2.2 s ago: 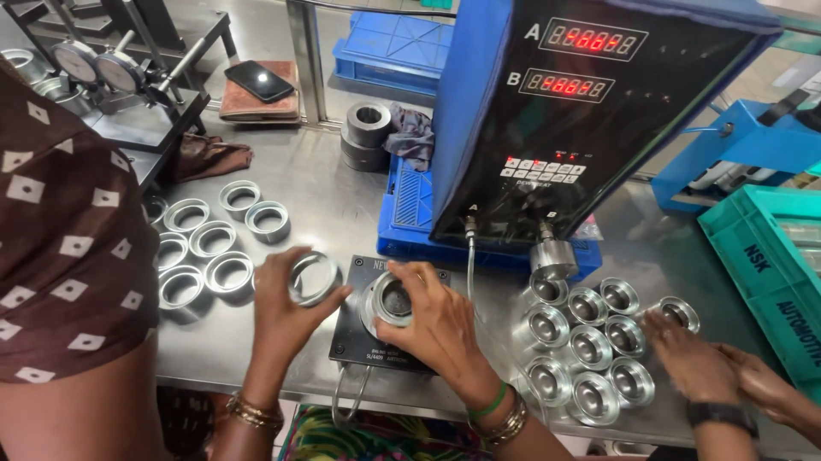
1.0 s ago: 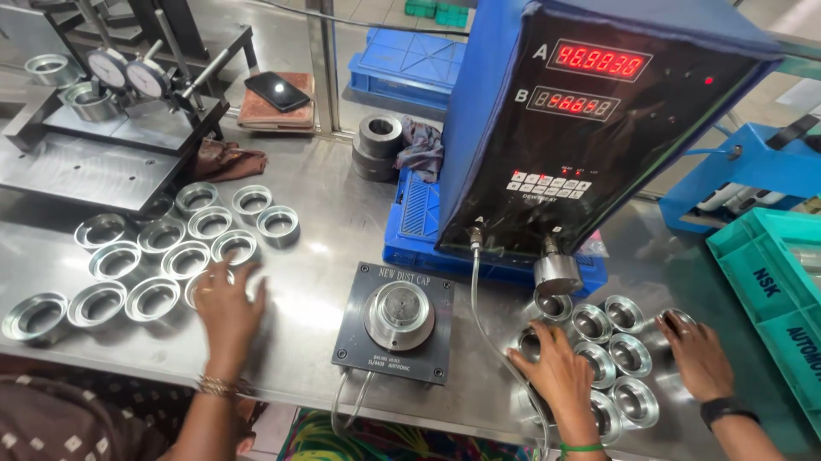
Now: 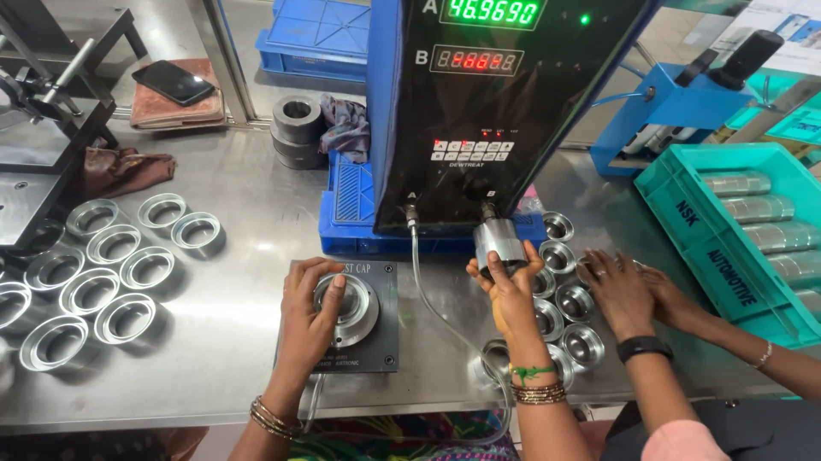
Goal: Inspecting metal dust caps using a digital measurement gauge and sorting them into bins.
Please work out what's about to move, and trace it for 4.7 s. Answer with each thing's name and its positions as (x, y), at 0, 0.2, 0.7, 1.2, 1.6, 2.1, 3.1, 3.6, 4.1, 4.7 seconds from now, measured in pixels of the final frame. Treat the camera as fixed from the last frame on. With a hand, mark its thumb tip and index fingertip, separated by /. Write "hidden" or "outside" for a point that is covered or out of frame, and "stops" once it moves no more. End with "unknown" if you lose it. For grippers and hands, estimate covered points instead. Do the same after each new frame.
shiny metal dust cap: (341, 301) (341, 301) (341, 298) (340, 297) (345, 305) (204, 308) (88, 347) stops
shiny metal dust cap: (503, 255) (501, 254) (503, 268) (497, 250) (501, 287) (326, 310) (340, 303) (337, 307) (344, 307) (239, 292)
shiny metal dust cap: hidden hidden hidden hidden (488, 374) (488, 374) (475, 301) (504, 264) (501, 269) (342, 301)
left hand: (342, 279)/(340, 270) (342, 278)/(341, 270) (347, 280)/(344, 273) (346, 282)/(343, 275) (376, 319)/(342, 269) (283, 303)/(236, 269) (344, 290)/(334, 269) (343, 293)/(331, 274) (374, 320)/(340, 274) (289, 302)/(241, 265)
right hand: (492, 255)/(524, 240) (487, 253)/(521, 236) (494, 268)/(524, 254) (515, 241)/(498, 240) (506, 275)/(512, 266) (318, 336)/(324, 270) (457, 314)/(476, 283) (493, 261)/(525, 254) (524, 256)/(497, 255) (320, 328)/(332, 265)

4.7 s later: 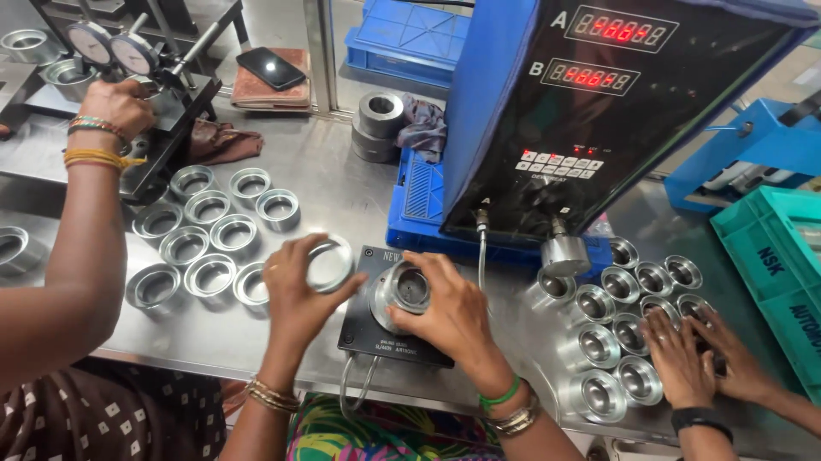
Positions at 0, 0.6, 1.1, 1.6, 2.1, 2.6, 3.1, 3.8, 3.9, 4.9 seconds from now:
shiny metal dust cap: (326, 264) (300, 280) (279, 252) stops
shiny metal dust cap: (409, 288) (404, 292) (404, 292) (404, 292) (409, 292) (404, 264) (287, 312) (258, 291) stops
shiny metal dust cap: hidden (514, 310) (562, 279) (566, 267) (561, 268) (455, 296) (409, 285) (418, 282) (416, 282) (410, 283)
shiny metal dust cap: hidden hidden hidden hidden hidden hidden (573, 334) (541, 332) (540, 331) (558, 267)
left hand: (364, 280)/(328, 240) (325, 297)/(302, 263) (327, 270)/(311, 246) (385, 278)/(376, 256) (440, 319)/(414, 266) (435, 285)/(406, 229) (316, 321)/(290, 288) (443, 293)/(436, 257) (441, 292)/(435, 256) (425, 284)/(419, 266)
right hand: (390, 310)/(408, 252) (500, 321)/(524, 300) (544, 284)/(584, 280) (566, 266)/(591, 266) (589, 259)/(560, 255) (446, 308)/(470, 264) (467, 291)/(484, 273) (510, 336)/(533, 305) (508, 342)/(526, 308) (574, 265)/(584, 265)

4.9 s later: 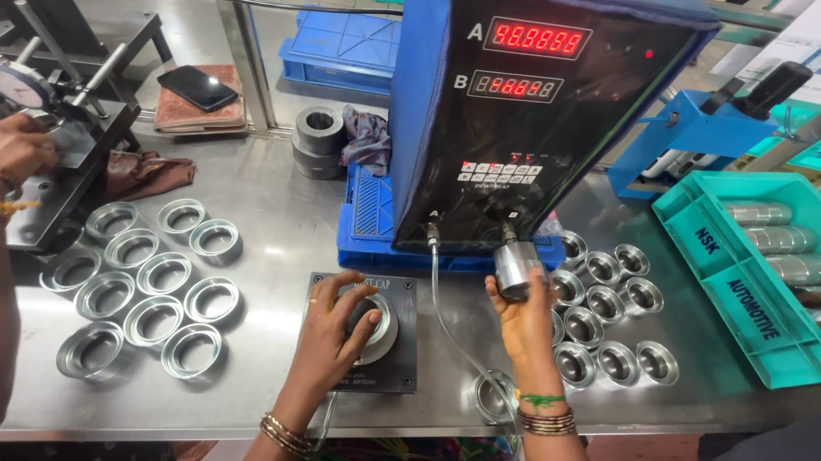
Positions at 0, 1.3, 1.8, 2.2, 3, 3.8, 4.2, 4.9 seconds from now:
shiny metal dust cap: (361, 316) (201, 349) (235, 334) (250, 338) stops
shiny metal dust cap: (517, 273) (361, 317) (357, 318) (357, 318) (365, 320) (375, 317) (253, 309) (272, 301)
shiny metal dust cap: hidden (540, 341) (526, 330) (502, 325) (525, 275) (504, 322) (357, 321) (361, 318)
left hand: (379, 311)/(373, 291) (303, 314)/(263, 282) (271, 333)/(242, 303) (267, 308)/(239, 289) (371, 289)/(366, 273) (398, 341)/(375, 281) (295, 309)/(252, 280) (289, 311)/(267, 281)
right hand: (532, 271)/(542, 269) (341, 348)/(353, 283) (503, 348)/(520, 332) (484, 328)/(510, 304) (512, 277)/(543, 266) (524, 307)/(511, 293) (341, 350)/(355, 289) (495, 335)/(529, 308)

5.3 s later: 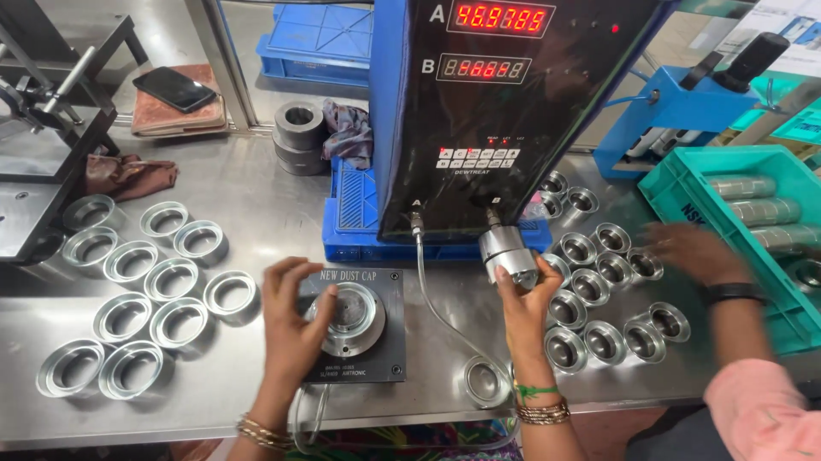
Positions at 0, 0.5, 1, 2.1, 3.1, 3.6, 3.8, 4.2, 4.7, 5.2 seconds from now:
shiny metal dust cap: (346, 312) (340, 308) (352, 302) (233, 308) (217, 303) stops
shiny metal dust cap: (512, 266) (500, 252) (463, 305) (347, 312) (344, 311) (354, 314) (351, 310) (229, 334) (210, 345) (164, 342)
shiny metal dust cap: (566, 309) (566, 309) (566, 309) (563, 309) (509, 261) (507, 294) (472, 308) (350, 310) (357, 310) (346, 318)
shiny metal dust cap: (485, 382) (485, 382) (485, 382) (485, 382) (485, 382) (485, 382) (485, 382) (485, 382) (475, 380) (454, 359)
left hand: (331, 289)/(318, 269) (337, 288)/(329, 272) (382, 331)/(353, 272) (265, 312)/(242, 289) (343, 287)/(340, 275) (381, 345)/(353, 277) (380, 342)/(360, 280) (282, 342)/(238, 302) (265, 351)/(233, 320) (357, 315)/(345, 292)
right hand: (501, 274)/(535, 258) (527, 242)/(495, 242) (454, 306)/(462, 279) (524, 314)/(550, 310) (508, 264)/(534, 252) (533, 280)/(497, 277) (477, 300)/(470, 281) (326, 342)/(337, 277) (457, 403)/(471, 378) (440, 372)/(461, 331)

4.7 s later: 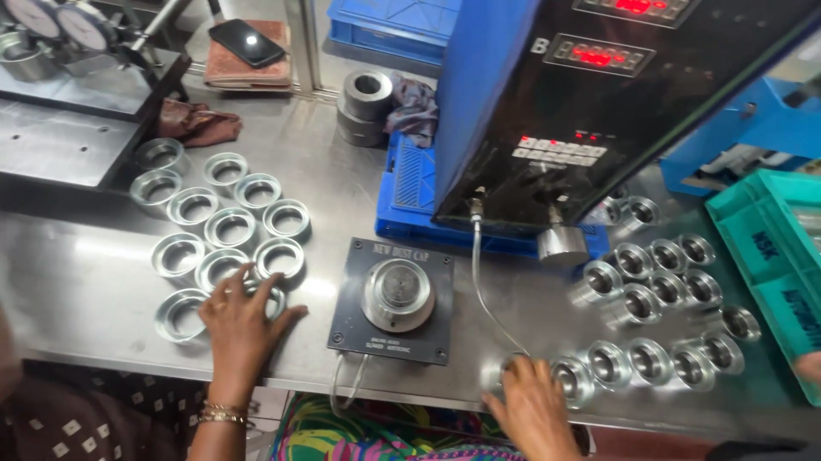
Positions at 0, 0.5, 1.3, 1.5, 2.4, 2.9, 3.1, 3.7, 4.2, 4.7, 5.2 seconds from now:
shiny metal dust cap: (263, 301) (232, 292) stops
shiny metal dust cap: (399, 288) (391, 295) (395, 289) (398, 293) (298, 313) (290, 275) (280, 267) (269, 261) stops
shiny metal dust cap: (511, 376) (494, 353) (561, 262) (558, 265) (394, 292) (396, 290) (396, 290) (394, 291) (399, 291) (390, 270) (299, 329)
shiny metal dust cap: hidden hidden hidden hidden (549, 383) (515, 367) (487, 361) (567, 266) (562, 267) (446, 303) (400, 289)
left hand: (307, 314)/(280, 280) (409, 294)/(399, 269) (404, 287)/(395, 272) (413, 298)/(397, 269) (326, 324)/(300, 279) (317, 299)/(288, 261) (314, 280)/(294, 253) (399, 278)/(392, 263) (415, 294)/(396, 259) (425, 291)/(389, 230) (324, 342)/(305, 297)
right hand: (487, 396)/(504, 374) (477, 363)/(503, 326) (591, 260)/(555, 255) (586, 262)/(554, 253) (381, 320)/(406, 257) (490, 392)/(508, 363) (462, 377)/(489, 331) (551, 271)/(590, 266) (596, 260)/(556, 252) (426, 324)/(452, 267) (452, 312)/(457, 292)

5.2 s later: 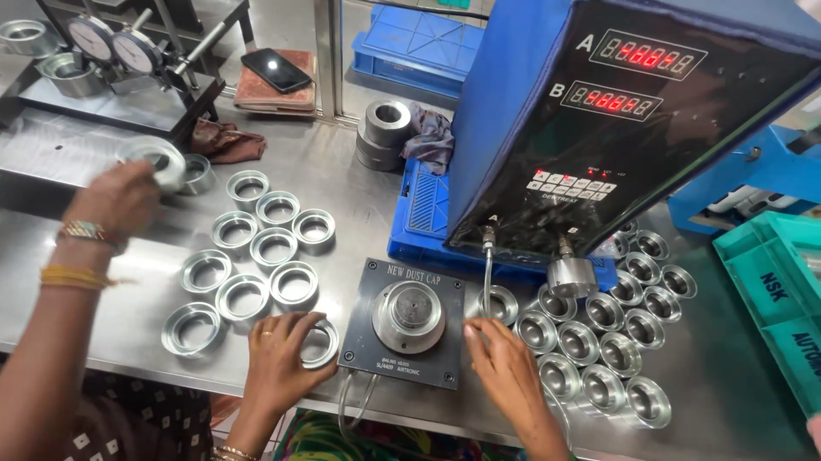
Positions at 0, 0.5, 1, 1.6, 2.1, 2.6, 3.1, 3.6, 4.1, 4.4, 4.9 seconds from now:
shiny metal dust cap: (314, 343) (310, 302) (317, 298) stops
shiny metal dust cap: (412, 310) (412, 310) (405, 312) (410, 313) (424, 296) (285, 341) (278, 326) (266, 322) stops
shiny metal dust cap: hidden (479, 386) (567, 316) (570, 294) (524, 330) (415, 310) (411, 312) (411, 312) (407, 310) (415, 313) (339, 272)
shiny metal dust cap: hidden hidden hidden hidden hidden (539, 338) (511, 349) (569, 321) (583, 290) (572, 331) (424, 320)
left hand: (336, 358)/(320, 313) (331, 312)/(320, 285) (412, 295)/(410, 283) (414, 294)/(412, 285) (451, 327)/(429, 267) (320, 351)/(285, 314) (306, 328)/(294, 298) (345, 297)/(334, 280) (422, 311)/(414, 291) (450, 346)/(425, 280) (384, 288)/(344, 247)
right hand: (462, 334)/(468, 314) (452, 399)/(478, 352) (562, 319)/(578, 305) (600, 291)/(569, 280) (525, 330)/(526, 304) (423, 331)/(446, 290) (497, 358)/(519, 328) (557, 318)/(584, 308) (614, 288)/(565, 278) (594, 318)/(559, 308) (402, 344)/(419, 282)

